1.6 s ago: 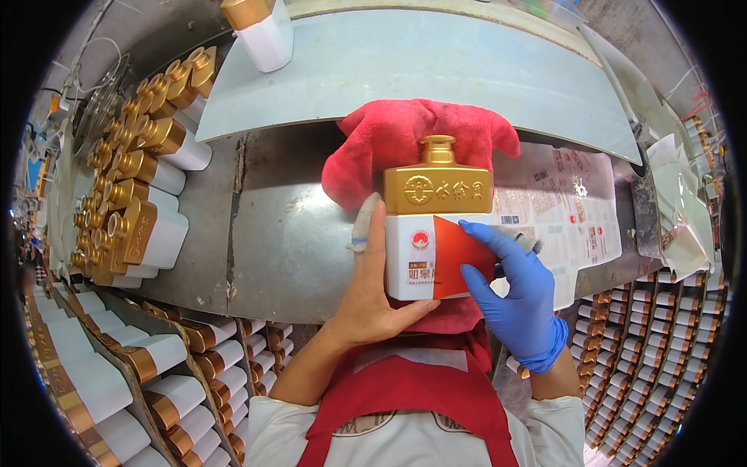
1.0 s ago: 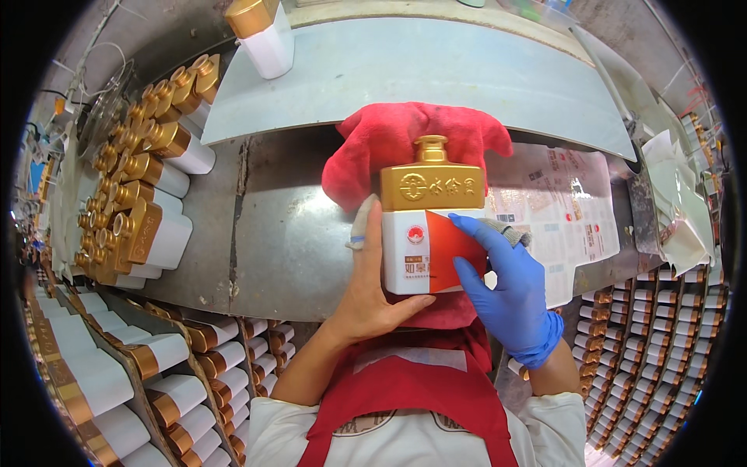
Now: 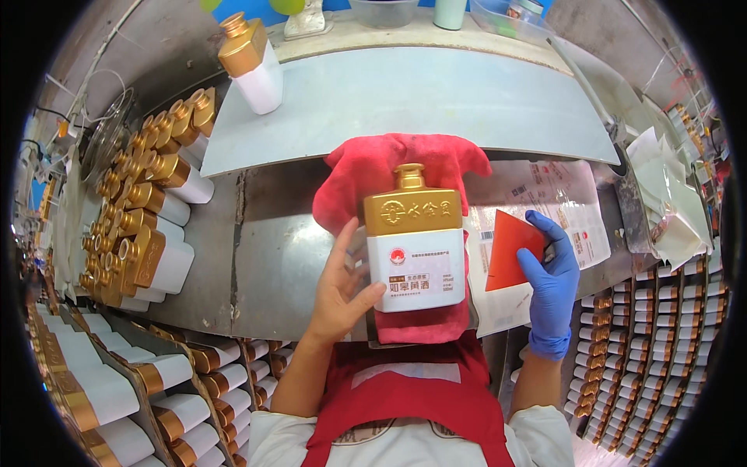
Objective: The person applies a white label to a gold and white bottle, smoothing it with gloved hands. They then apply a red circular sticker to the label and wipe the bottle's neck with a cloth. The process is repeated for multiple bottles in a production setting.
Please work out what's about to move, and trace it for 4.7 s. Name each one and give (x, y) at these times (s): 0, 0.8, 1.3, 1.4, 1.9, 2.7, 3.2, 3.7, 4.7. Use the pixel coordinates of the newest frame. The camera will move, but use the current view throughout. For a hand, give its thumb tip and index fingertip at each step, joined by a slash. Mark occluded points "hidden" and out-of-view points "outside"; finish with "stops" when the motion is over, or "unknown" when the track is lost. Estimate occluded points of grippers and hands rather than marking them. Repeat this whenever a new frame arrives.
red squeegee card: (511, 250) (469, 311) (512, 282) (456, 285) (462, 257) (447, 257) (515, 367) (528, 368) (553, 368)
left hand: (386, 288)/(352, 219) (391, 255)/(358, 209) (384, 264)/(357, 212) (384, 267)/(353, 215) (380, 269)/(359, 219) (352, 298)/(350, 231) (351, 292)/(341, 226) (352, 288)/(326, 230) (356, 288)/(328, 230)
right hand: (522, 254)/(534, 216) (443, 281)/(456, 245) (517, 271)/(522, 239) (451, 286)/(460, 247) (446, 256)/(448, 227) (446, 295)/(438, 283) (523, 337)/(526, 319) (538, 322)/(534, 293) (550, 335)/(544, 303)

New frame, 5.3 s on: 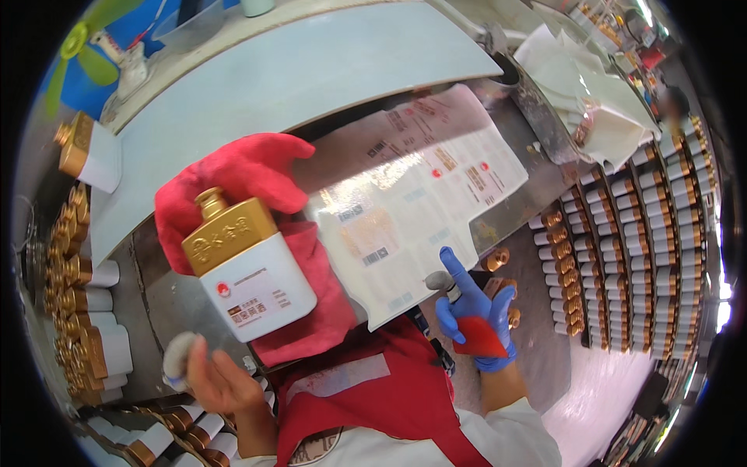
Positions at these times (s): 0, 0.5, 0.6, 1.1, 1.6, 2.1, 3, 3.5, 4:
red squeegee card: (480, 337) (463, 361) (459, 366) (439, 391) (452, 373) (450, 383) hidden hidden (463, 356)
left hand: (218, 354)/(193, 338) (385, 333)/(385, 316) (380, 332)/(380, 320) (373, 348)/(376, 348) (369, 350)/(383, 342) (375, 351)/(389, 344) (367, 337)/(368, 332) (378, 333)/(379, 328) (393, 330)/(399, 320)
right hand: (514, 285)/(442, 256) (378, 407)/(379, 276) (376, 403)/(377, 278) (381, 387)/(353, 303) (472, 313)/(348, 345) (479, 325)/(341, 344) (360, 398)/(369, 280) (383, 382)/(362, 273) (476, 276)/(363, 294)

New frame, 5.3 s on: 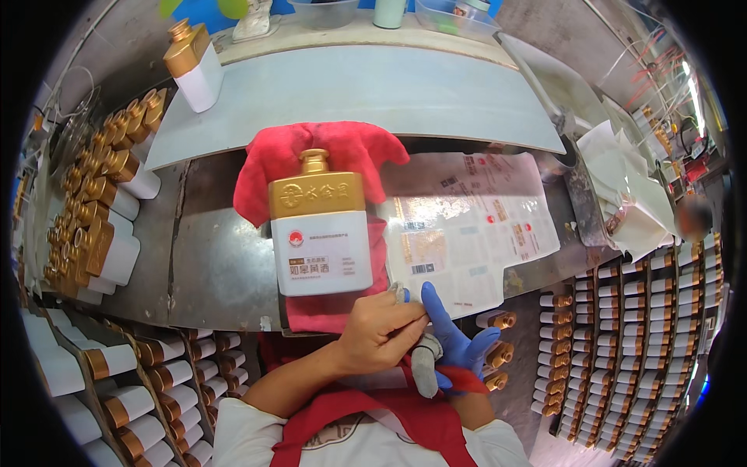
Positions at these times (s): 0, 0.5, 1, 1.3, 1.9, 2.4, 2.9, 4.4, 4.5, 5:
red squeegee card: (462, 379) (423, 381) (443, 378) (455, 376) (478, 371) (469, 374) hidden (424, 377) stops
right hand: (481, 306)/(400, 297) (423, 367)/(408, 288) (387, 373)/(422, 276) (399, 346)/(415, 283) (501, 331)/(406, 304) (487, 325)/(390, 309) (395, 383)/(420, 285) (411, 343)/(417, 286) (412, 343)/(417, 285) (410, 338)/(415, 278)

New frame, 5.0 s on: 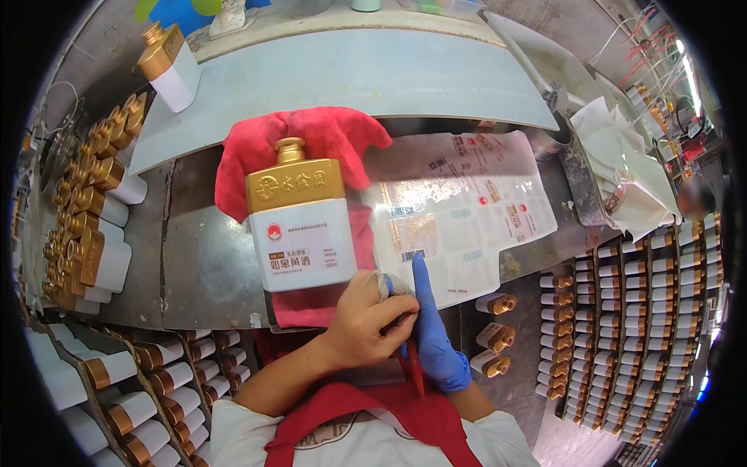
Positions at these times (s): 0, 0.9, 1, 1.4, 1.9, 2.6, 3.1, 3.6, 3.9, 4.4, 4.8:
red squeegee card: (416, 368) (472, 376) (493, 360) (459, 341) (478, 346) (410, 280) (339, 215) (353, 208) (352, 206) (352, 199) (357, 204)
small clear text decal: (456, 290) (456, 290) (456, 290) (450, 294) (464, 298) (357, 212) (292, 162) stops
left hand: (411, 314)/(414, 306) (421, 333)/(428, 312) (409, 347)/(420, 314) (350, 383)/(361, 352) (284, 351)/(287, 321) (250, 223)/(239, 190) (275, 160)/(263, 132) (285, 170)/(282, 132) stops
right hand: (402, 328)/(406, 266) (471, 330)/(437, 314) (487, 317)/(477, 314) (464, 294)/(462, 301) (478, 305)/(475, 309) (376, 219)/(379, 218) (312, 163)/(316, 159) (320, 160)/(326, 160) (310, 164)/(321, 160) (314, 163)/(313, 159) (317, 161)/(322, 161)

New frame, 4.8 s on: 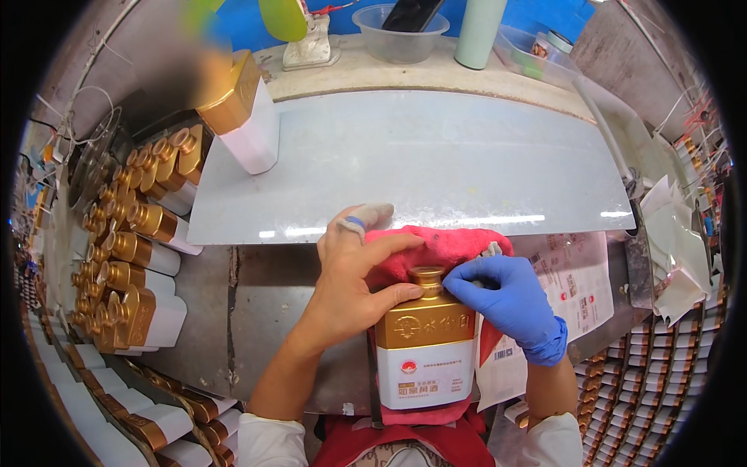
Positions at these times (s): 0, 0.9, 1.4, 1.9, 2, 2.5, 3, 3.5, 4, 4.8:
red squeegee card: (489, 339) (489, 344) (488, 343) (485, 342) (486, 342) (485, 341) (487, 341) (492, 334) (500, 323) (495, 318)
left hand: (413, 292)/(416, 246) (406, 285)/(416, 246) (415, 289)/(416, 244) (410, 288)/(415, 244) (410, 288)/(415, 244) (413, 290)/(414, 245) (411, 292)/(410, 246) (415, 291)/(412, 248) (399, 292)/(404, 248) (368, 305)/(366, 282)
right hand: (451, 287)/(451, 279) (451, 293)/(451, 290) (452, 290)/(452, 285) (451, 287)/(453, 284) (452, 288)/(453, 285) (453, 288)/(452, 284) (454, 288)/(451, 286) (443, 292)/(474, 291) (451, 284)/(488, 286) (449, 286)/(484, 281)

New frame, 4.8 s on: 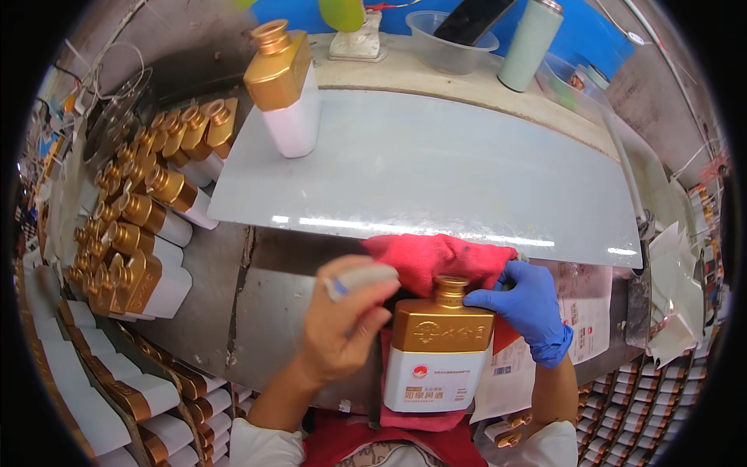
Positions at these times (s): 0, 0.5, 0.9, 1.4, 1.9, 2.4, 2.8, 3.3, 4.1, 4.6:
left hand: (392, 306)/(395, 283) (438, 295)/(453, 265) (439, 295)/(450, 275) (438, 292)/(449, 276) (435, 297)/(441, 276) (431, 299)/(439, 278) (417, 312)/(424, 267) (433, 401)/(449, 386) (496, 394)/(455, 311) (444, 292)/(433, 294)
right hand: (466, 298)/(499, 297) (470, 299)/(501, 296) (471, 302)/(505, 298) (475, 300)/(504, 297) (477, 342)/(472, 301) (486, 331)/(483, 287) (488, 329)/(483, 287) (463, 345)/(443, 329) (489, 362)/(478, 331) (486, 338)/(487, 306)

